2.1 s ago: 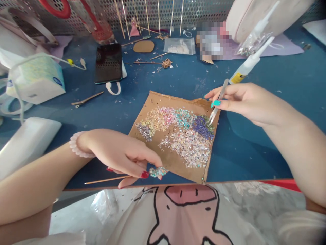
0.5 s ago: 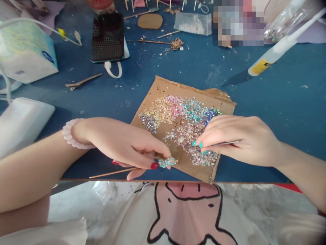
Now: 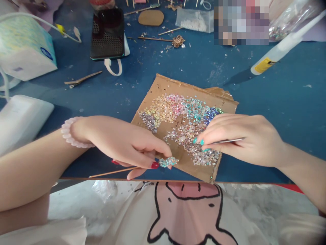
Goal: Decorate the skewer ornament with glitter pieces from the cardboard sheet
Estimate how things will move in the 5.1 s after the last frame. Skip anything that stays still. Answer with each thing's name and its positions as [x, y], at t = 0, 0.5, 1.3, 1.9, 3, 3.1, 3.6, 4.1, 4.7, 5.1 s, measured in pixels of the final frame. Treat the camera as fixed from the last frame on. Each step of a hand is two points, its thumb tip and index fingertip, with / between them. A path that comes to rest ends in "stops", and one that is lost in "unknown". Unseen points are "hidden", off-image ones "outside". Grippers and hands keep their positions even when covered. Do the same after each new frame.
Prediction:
metal tweezers: [219, 142] [219, 142] [222, 137] [223, 134] [223, 137] [223, 140] [228, 149] [230, 144] [233, 142] [232, 145]
right hand: [204, 146]/[202, 148] [202, 146]/[202, 148] [205, 139]/[205, 144] [205, 136]/[206, 141] [205, 139]/[206, 143] [206, 141]/[207, 147] [213, 150]/[216, 155] [215, 145]/[217, 151] [218, 143]/[220, 150] [216, 145]/[218, 154]

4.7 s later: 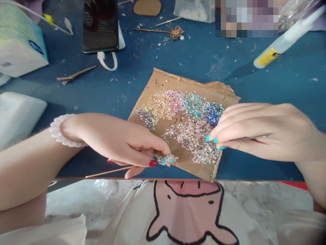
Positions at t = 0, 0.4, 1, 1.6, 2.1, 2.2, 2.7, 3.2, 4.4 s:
metal tweezers: [235, 139] [234, 142] [232, 146] [232, 147] [230, 145] [229, 142] [234, 135] [235, 135] [231, 138]
right hand: [219, 140]/[221, 148] [217, 143]/[219, 152] [214, 145]/[214, 157] [216, 150]/[218, 155] [214, 145]/[213, 154] [213, 142]/[212, 151] [213, 135]/[214, 141] [216, 135]/[215, 144] [212, 137]/[211, 146]

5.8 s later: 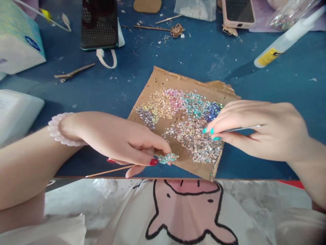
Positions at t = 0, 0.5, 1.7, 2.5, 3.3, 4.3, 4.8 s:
metal tweezers: [232, 130] [237, 127] [241, 132] [232, 139] [232, 139] [234, 145] [217, 164]
left hand: [152, 160]/[153, 172] [150, 165]/[151, 171] [152, 168]/[160, 174] [151, 161]/[168, 162] [150, 164]/[169, 160] [153, 163]/[168, 161] [155, 164]/[170, 163]
right hand: [213, 131]/[215, 136] [218, 128]/[219, 135] [222, 133]/[223, 138] [220, 142]/[220, 146] [221, 142]/[221, 146] [219, 149]/[221, 152] [201, 167]/[203, 170]

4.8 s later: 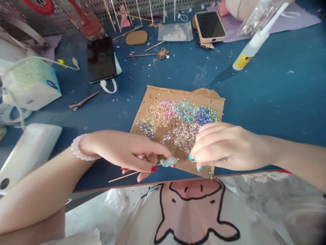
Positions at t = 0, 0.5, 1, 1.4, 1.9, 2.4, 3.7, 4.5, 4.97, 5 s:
left hand: [157, 169]/[171, 167] [157, 168]/[172, 164] [157, 165]/[172, 166] [156, 166]/[170, 167] [155, 169]/[171, 167] [153, 168]/[167, 170] [152, 170]/[158, 173] stops

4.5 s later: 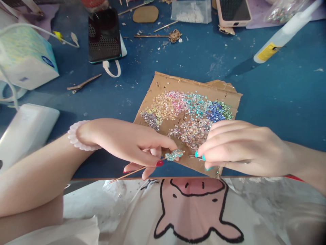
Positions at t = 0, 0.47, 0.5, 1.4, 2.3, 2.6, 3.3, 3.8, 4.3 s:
metal tweezers: [219, 160] [219, 161] [219, 161] [219, 159] [220, 160] [223, 160] [212, 159] [214, 151] [228, 141]
left hand: [157, 163]/[165, 169] [158, 164]/[164, 169] [158, 164]/[164, 169] [161, 166]/[162, 166] [162, 165]/[158, 163] [163, 165]/[162, 166] [165, 164]/[164, 166] [165, 164]/[163, 165] [167, 164]/[167, 166]
right hand: [206, 161]/[209, 165] [205, 164]/[209, 166] [204, 164]/[209, 166] [207, 165]/[209, 167] [208, 162]/[209, 167] [213, 162]/[212, 169] [200, 166]/[204, 168] [201, 158]/[203, 158] [214, 147]/[213, 149]

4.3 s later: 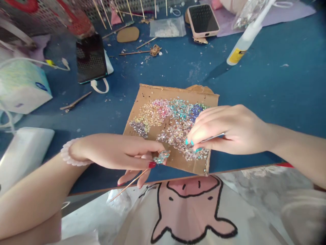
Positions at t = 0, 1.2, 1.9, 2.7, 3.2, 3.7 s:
metal tweezers: [205, 140] [236, 163] [236, 164] [241, 169] [255, 152] [252, 166]
left hand: [156, 168]/[156, 170] [156, 164]/[160, 165] [154, 165]/[146, 172] [157, 165]/[147, 172] [154, 166]/[148, 173] [154, 167]/[149, 174]
right hand: [193, 146]/[194, 148] [224, 167]/[223, 168] [222, 166]/[222, 168] [240, 169]/[229, 175] [242, 151]/[237, 154] [236, 165]/[232, 164]

